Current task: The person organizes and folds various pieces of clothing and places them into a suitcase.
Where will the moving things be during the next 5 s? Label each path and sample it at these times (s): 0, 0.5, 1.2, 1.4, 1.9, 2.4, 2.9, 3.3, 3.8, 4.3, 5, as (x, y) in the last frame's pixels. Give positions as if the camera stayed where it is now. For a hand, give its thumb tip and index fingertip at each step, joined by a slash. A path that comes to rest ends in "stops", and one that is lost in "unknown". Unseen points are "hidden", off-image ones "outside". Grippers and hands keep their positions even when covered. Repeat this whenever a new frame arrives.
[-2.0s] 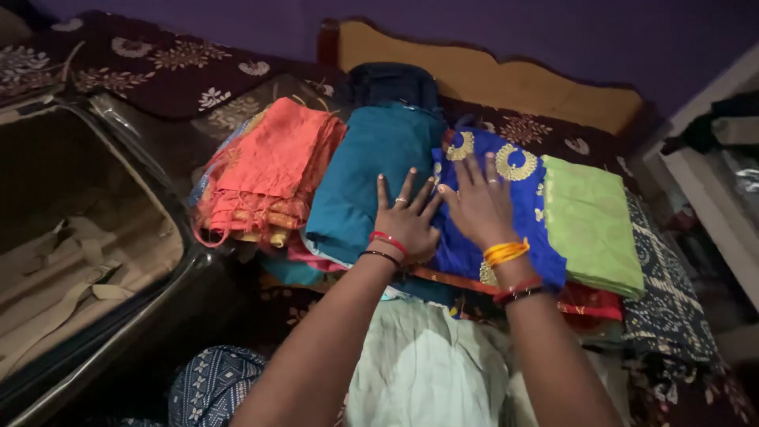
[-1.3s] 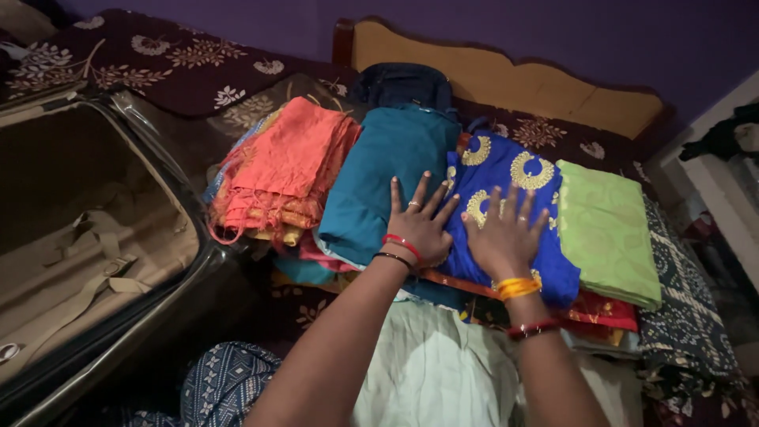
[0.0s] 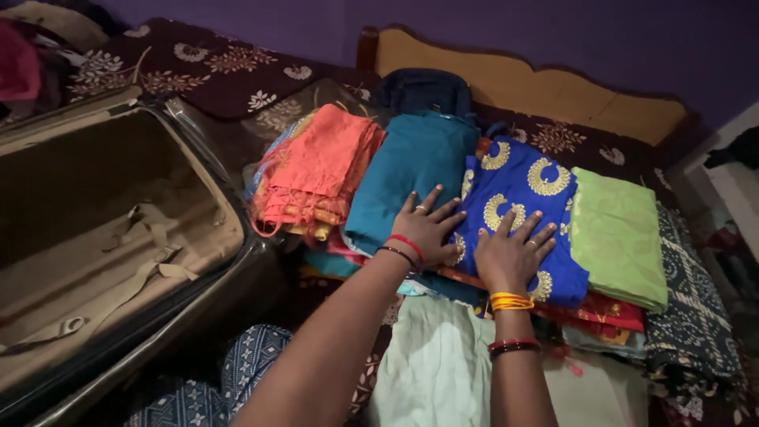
left hand: (459, 251)/(462, 213) (429, 254)/(438, 215) (341, 222)/(346, 186) (309, 214)/(313, 183) (228, 207)/(226, 169) (158, 198)/(145, 155) (58, 219)/(41, 183) (61, 237)/(50, 209) (51, 246)/(49, 229) outside outside
right hand: (482, 231)/(516, 209) (484, 232)/(515, 214) (452, 221)/(489, 211) (424, 216)/(456, 203) (301, 197)/(334, 159) (162, 180)/(169, 140) (82, 216)/(75, 186) (66, 224)/(62, 208) (49, 227)/(70, 221) (63, 240)/(73, 227) (63, 246)/(86, 242)

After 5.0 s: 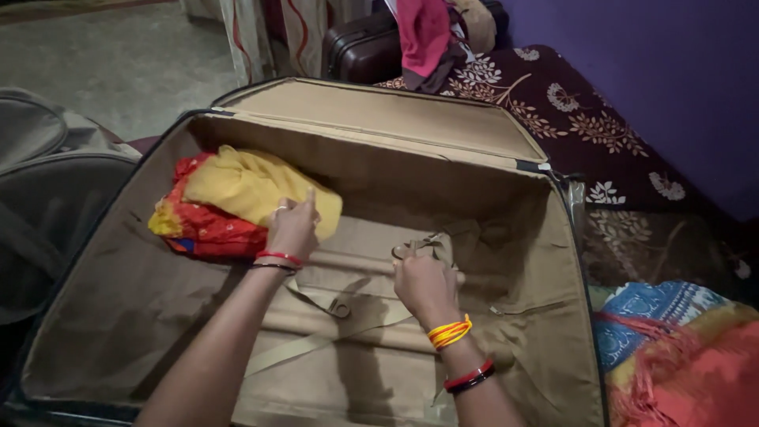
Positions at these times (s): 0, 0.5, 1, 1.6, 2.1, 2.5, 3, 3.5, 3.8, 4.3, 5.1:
yellow folded cloth: (259, 190) (263, 189) (336, 230) (383, 258) (401, 273) (394, 280) (390, 277) (391, 282) (397, 290) (411, 280) (441, 243)
left hand: (311, 228)/(315, 198) (304, 241)/(305, 236) (369, 262)/(372, 251) (378, 278)/(378, 250) (354, 257)/(348, 243) (345, 280)/(345, 245) (350, 286)/(343, 232) (356, 264)/(344, 261) (359, 284)/(352, 257) (382, 280)/(380, 267) (380, 298)/(377, 289)
right hand: (396, 263)/(408, 265) (400, 270)/(411, 274) (393, 279)/(396, 224) (395, 264)/(406, 249) (452, 258)/(469, 245) (408, 292)/(409, 266) (424, 265)/(427, 259) (427, 284)/(432, 285) (438, 297)/(434, 290) (415, 331)/(416, 323) (407, 253)/(422, 231)

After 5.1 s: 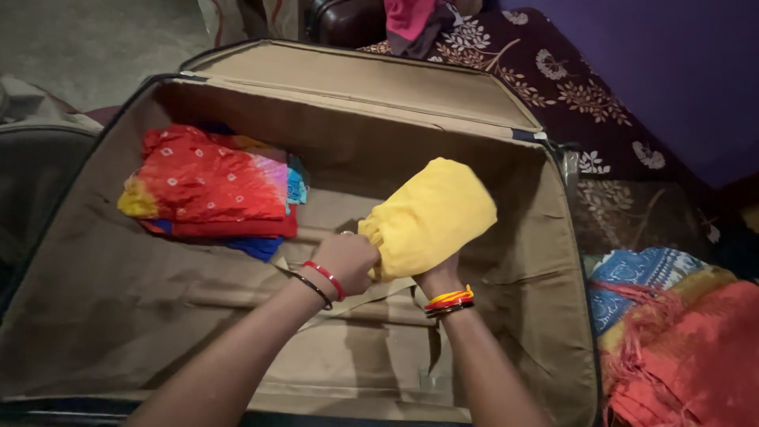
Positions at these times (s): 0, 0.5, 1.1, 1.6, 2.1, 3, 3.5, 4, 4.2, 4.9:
yellow folded cloth: (429, 218) (431, 213) (384, 201) (353, 195) (359, 187) (394, 209) (417, 246) (471, 352) (487, 390) outside
left hand: (368, 277)/(364, 268) (395, 289)/(397, 276) (323, 177)/(339, 165) (281, 167)/(310, 146) (257, 142)/(315, 132) (354, 207)/(323, 156) (384, 227)/(395, 220) (420, 345)/(447, 329) (438, 393)/(467, 371) outside
right hand: (394, 230)/(410, 207) (391, 228)/(411, 199) (389, 222)/(405, 189) (441, 200)/(384, 192) (416, 209)/(414, 196) (452, 219)/(450, 200) (456, 232)/(463, 220) (566, 354)/(529, 308) (549, 379)/(542, 336) outside

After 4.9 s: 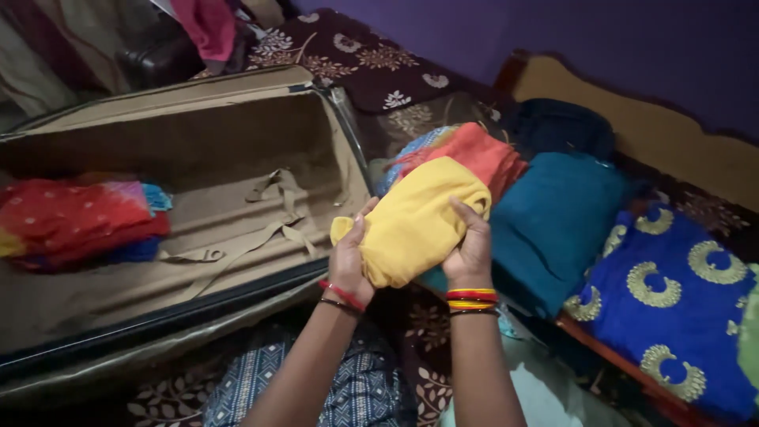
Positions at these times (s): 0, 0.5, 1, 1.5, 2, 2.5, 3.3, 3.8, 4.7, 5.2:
yellow folded cloth: (419, 221) (485, 180) (494, 164) (495, 170) (495, 172) (488, 171) stops
left hand: (359, 214)/(378, 200) (430, 176)/(446, 165) (477, 176)/(459, 155) (452, 180)/(452, 153) (486, 207)/(487, 178) (485, 210)/(480, 177) (483, 213)/(479, 181) (483, 216)/(475, 179) (484, 218)/(475, 177) (468, 202)/(468, 186)
right hand: (454, 201)/(452, 180) (507, 162)/(513, 140) (510, 149)/(515, 128) (513, 150)/(528, 133) (520, 149)/(522, 132) (513, 151)/(514, 125) (474, 163)/(479, 144) (474, 162)/(492, 142) (476, 164)/(503, 148) (471, 169)/(503, 151)

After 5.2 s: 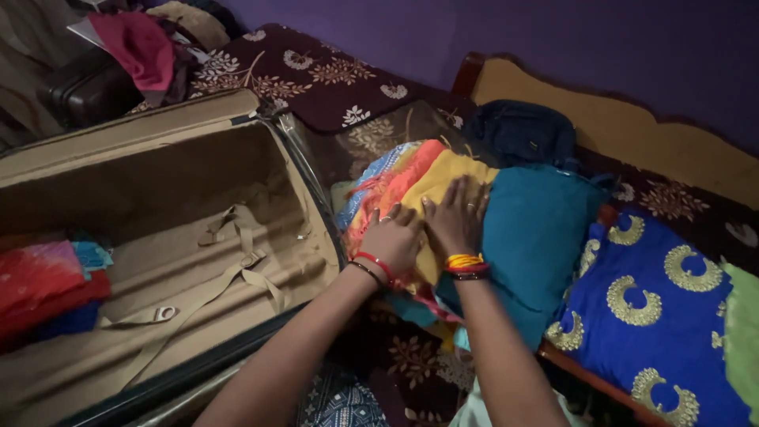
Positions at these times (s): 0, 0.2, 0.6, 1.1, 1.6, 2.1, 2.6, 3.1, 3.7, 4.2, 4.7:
left hand: (422, 242)/(421, 223) (415, 243)/(419, 214) (389, 217)/(393, 204) (283, 199)/(287, 181) (256, 218)/(257, 203) (238, 228)/(236, 229) (219, 222)/(219, 206) (131, 261)/(124, 240) (88, 259)/(68, 232) (72, 268)/(62, 257) (67, 271)/(64, 266)
right hand: (425, 200)/(458, 177) (421, 201)/(448, 181) (419, 198)/(446, 181) (362, 190)/(384, 161) (279, 173)/(291, 149) (225, 178)/(230, 167) (217, 196)/(232, 197) (211, 209)/(227, 204) (178, 219)/(183, 202) (81, 255)/(84, 243) (95, 280)/(106, 271)

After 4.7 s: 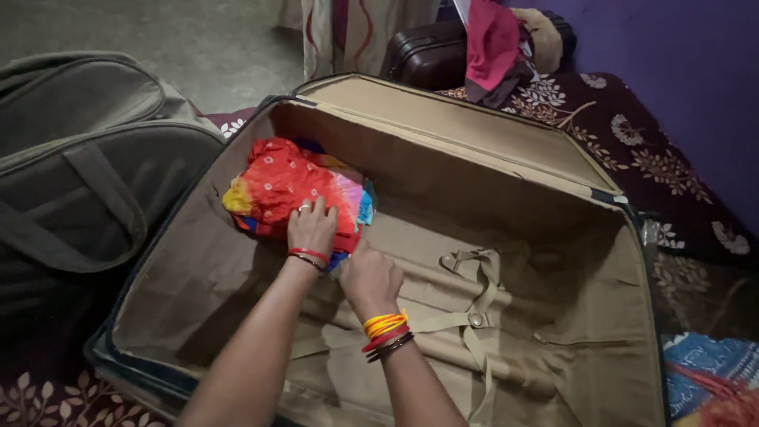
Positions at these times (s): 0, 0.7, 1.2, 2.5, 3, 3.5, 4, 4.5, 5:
red multicolored tie-dye cloth: (294, 187) (298, 189) (294, 188) (386, 230) (405, 262) (388, 275) (394, 275) (386, 278) (422, 285)
left hand: (329, 220)/(329, 213) (320, 214)/(322, 212) (315, 218)/(318, 216) (356, 169)/(393, 195) (398, 213)/(399, 217) (378, 261)/(363, 221) (403, 314)/(394, 273) (370, 287)/(367, 277) (358, 240)/(342, 217)
right hand: (353, 258)/(362, 254) (344, 264)/(360, 267) (352, 265)/(360, 267) (402, 196)/(383, 196) (388, 251)/(394, 245) (419, 266)/(423, 263) (409, 293)/(424, 285) (398, 292)/(398, 288) (506, 284)/(520, 288)

